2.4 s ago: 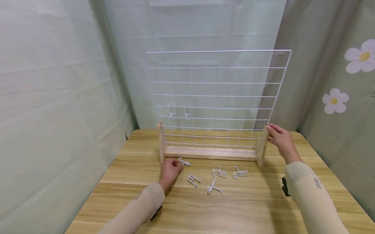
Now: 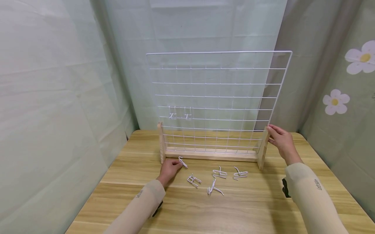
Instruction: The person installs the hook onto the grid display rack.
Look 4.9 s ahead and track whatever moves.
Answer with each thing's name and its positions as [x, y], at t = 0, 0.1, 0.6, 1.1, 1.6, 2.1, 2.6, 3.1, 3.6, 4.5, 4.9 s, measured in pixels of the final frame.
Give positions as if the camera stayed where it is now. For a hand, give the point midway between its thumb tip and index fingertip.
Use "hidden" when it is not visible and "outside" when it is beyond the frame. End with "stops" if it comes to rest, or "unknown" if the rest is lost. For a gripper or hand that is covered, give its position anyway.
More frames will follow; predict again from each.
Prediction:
white wire hook: [183, 162] [183, 162] [180, 160] [178, 156] [175, 147] [174, 139] [174, 131] [175, 130] [176, 132] stops
left hand: [176, 166] [176, 166] [173, 163] [172, 157] [170, 149] [169, 141] [169, 133] [169, 132] [170, 133] [171, 137] [170, 141]

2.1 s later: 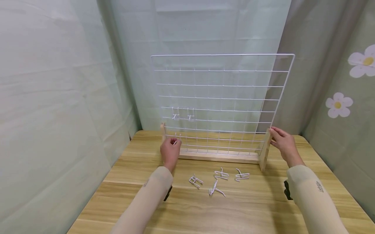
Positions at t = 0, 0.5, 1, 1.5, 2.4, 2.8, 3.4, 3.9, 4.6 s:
white wire hook: [177, 139] [177, 132] [178, 131] [179, 132] stops
left hand: [171, 141] [172, 134] [172, 133] [173, 134] [174, 137] [172, 141] [178, 148] [182, 153] [183, 162]

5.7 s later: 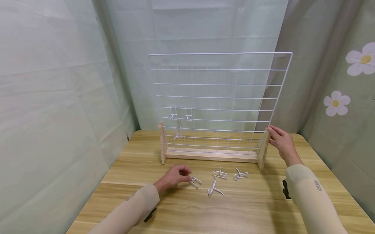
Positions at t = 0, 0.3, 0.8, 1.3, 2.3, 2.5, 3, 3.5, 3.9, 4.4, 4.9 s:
white wire hook: [195, 181] [195, 181] [198, 179] [198, 178] [195, 176] [196, 175] [196, 172] [195, 165] [195, 156] [192, 148] [189, 139]
left hand: [184, 177] [187, 178] [191, 178] [191, 179] [188, 177] [188, 178] [188, 174] [187, 167] [188, 160] [185, 151] [183, 141]

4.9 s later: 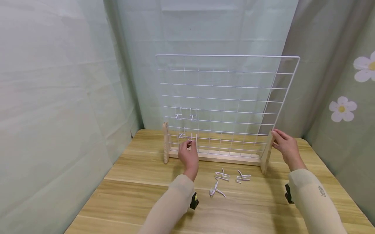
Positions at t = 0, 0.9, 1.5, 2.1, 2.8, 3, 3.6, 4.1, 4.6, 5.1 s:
left hand: [187, 142] [187, 134] [187, 136] [186, 140] [174, 148] [168, 147] [152, 134] [156, 121] [159, 121] [159, 121]

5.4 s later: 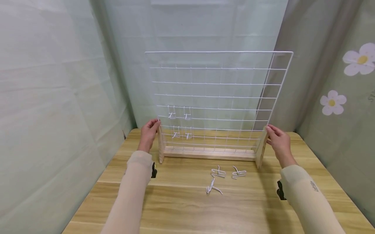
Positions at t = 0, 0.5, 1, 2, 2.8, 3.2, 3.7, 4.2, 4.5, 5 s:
right hand: [262, 126] [263, 126] [263, 129] [246, 147] [225, 157] [220, 164] [215, 173] [210, 183] [209, 186] [208, 188]

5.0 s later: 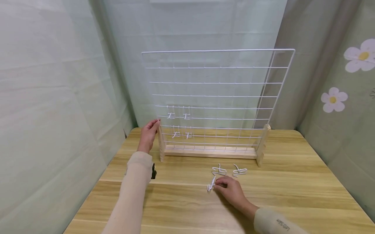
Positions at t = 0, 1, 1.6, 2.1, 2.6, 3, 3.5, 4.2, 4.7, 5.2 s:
white wire hook: [212, 185] [211, 183] [210, 179] [214, 166] [223, 154] [230, 141] [239, 126] [243, 111] [242, 109] [240, 112]
right hand: [208, 187] [207, 186] [205, 182] [209, 167] [218, 156] [227, 146] [233, 130] [237, 115] [237, 114] [234, 117]

